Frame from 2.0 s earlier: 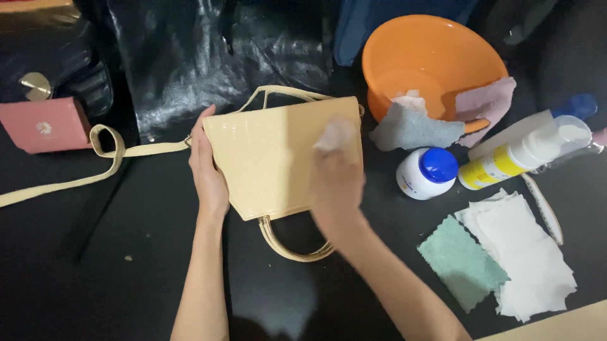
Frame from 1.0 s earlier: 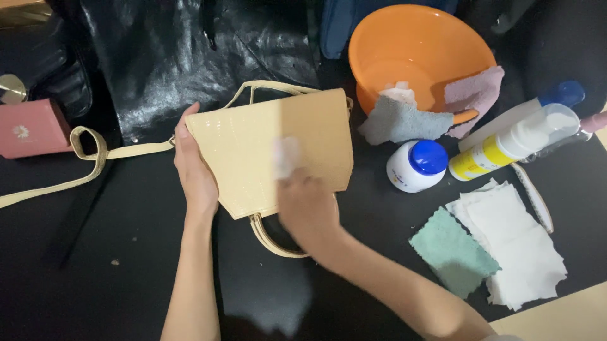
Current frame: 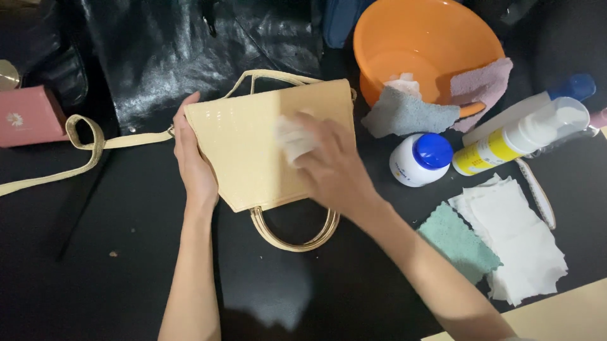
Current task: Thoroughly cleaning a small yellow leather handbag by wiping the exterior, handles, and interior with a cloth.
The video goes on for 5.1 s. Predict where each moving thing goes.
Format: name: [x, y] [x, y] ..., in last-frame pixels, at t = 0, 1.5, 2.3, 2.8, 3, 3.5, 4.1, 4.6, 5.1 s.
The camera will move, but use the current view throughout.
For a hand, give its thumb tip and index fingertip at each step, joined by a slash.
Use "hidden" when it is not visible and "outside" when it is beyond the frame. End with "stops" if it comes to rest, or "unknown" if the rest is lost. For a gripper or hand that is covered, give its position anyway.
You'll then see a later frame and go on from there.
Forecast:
small white wiping cloth: [296, 139] [322, 141] [337, 137] [252, 166] [332, 149] [238, 180] [275, 176] [328, 179] [245, 177]
left hand: [178, 123]/[192, 95] [183, 120]/[192, 91] [221, 124]/[201, 92] [207, 120]/[187, 89] [203, 124]/[183, 95] [205, 123]/[180, 87] [203, 122]/[181, 91] [203, 124]/[179, 91] [205, 122]/[177, 87]
right hand: [294, 157]/[299, 160] [326, 165]/[315, 156] [343, 155]/[326, 151] [261, 183]/[245, 184] [342, 167]/[322, 163] [247, 199]/[243, 200] [287, 200]/[272, 197] [348, 192]/[321, 197] [256, 195]/[248, 192]

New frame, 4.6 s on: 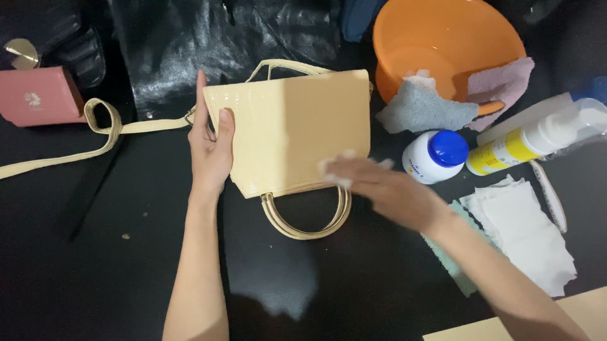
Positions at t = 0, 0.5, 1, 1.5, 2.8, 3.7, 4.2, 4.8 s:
small white wiping cloth: [341, 170] [259, 164] [360, 136] [308, 167] [296, 236] [269, 211] [310, 212] [329, 187]
right hand: [361, 184]/[334, 188] [269, 183]/[261, 180] [355, 171]/[350, 136] [316, 191]/[308, 179] [300, 261]/[278, 240] [282, 237]/[265, 221] [351, 224]/[297, 213] [332, 186]/[336, 195]

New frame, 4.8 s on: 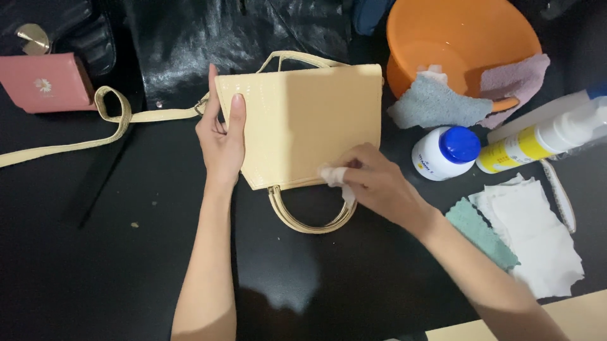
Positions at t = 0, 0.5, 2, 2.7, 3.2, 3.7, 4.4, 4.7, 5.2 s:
small white wiping cloth: [339, 180] [321, 179] [354, 164] [343, 158] [258, 171] [312, 154] [284, 152] [303, 147] [284, 151]
right hand: [341, 179]/[346, 188] [319, 183]/[323, 183] [351, 164]/[360, 173] [342, 160]/[339, 153] [265, 168]/[269, 171] [316, 153]/[323, 155] [292, 148]/[296, 151] [307, 148]/[315, 152] [288, 149]/[294, 150]

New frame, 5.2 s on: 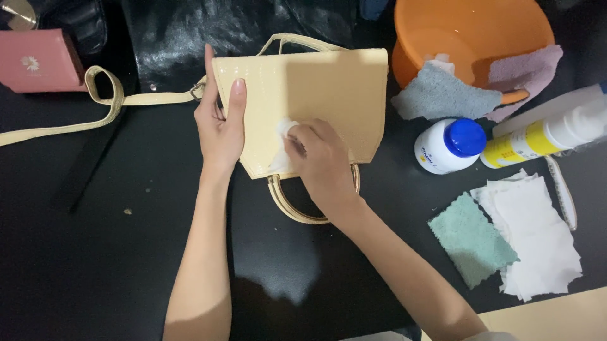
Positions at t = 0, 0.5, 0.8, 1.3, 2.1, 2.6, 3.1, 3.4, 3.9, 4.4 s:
small white wiping cloth: [285, 140] [276, 169] [305, 126] [280, 164] [254, 172] [267, 180] [240, 162] [217, 70] [229, 148] [269, 178]
left hand: [239, 84]/[208, 48] [238, 83]/[209, 46] [227, 84]/[207, 49] [195, 80]/[209, 45] [203, 81]/[216, 58] [237, 86]/[208, 48] [158, 91]/[216, 48] [155, 91]/[225, 58] [150, 90]/[222, 54] [221, 82]/[222, 56]
right hand: [289, 138]/[295, 140] [281, 164]/[292, 171] [308, 132]/[300, 118] [315, 160]/[293, 173] [252, 183]/[259, 175] [278, 169]/[263, 181] [241, 157]/[243, 161] [221, 75]/[214, 62] [244, 138]/[239, 148] [298, 167]/[274, 181]

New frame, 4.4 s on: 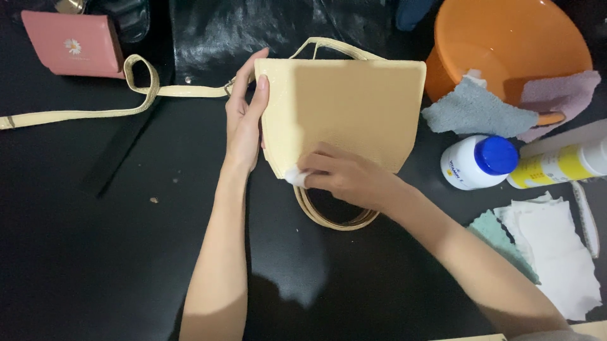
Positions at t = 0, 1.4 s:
small white wiping cloth: [297, 177] [319, 177]
left hand: [265, 79]/[266, 53] [280, 83]/[267, 50]
right hand: [326, 169]/[302, 180] [339, 177]/[315, 176]

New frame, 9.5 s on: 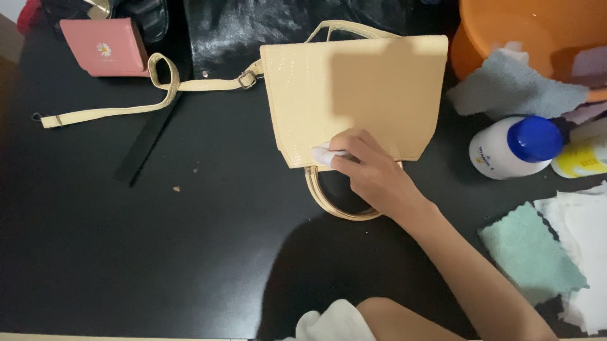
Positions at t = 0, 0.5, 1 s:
right hand: [343, 152]/[343, 173] [341, 156]/[339, 174] [336, 158]/[324, 156]

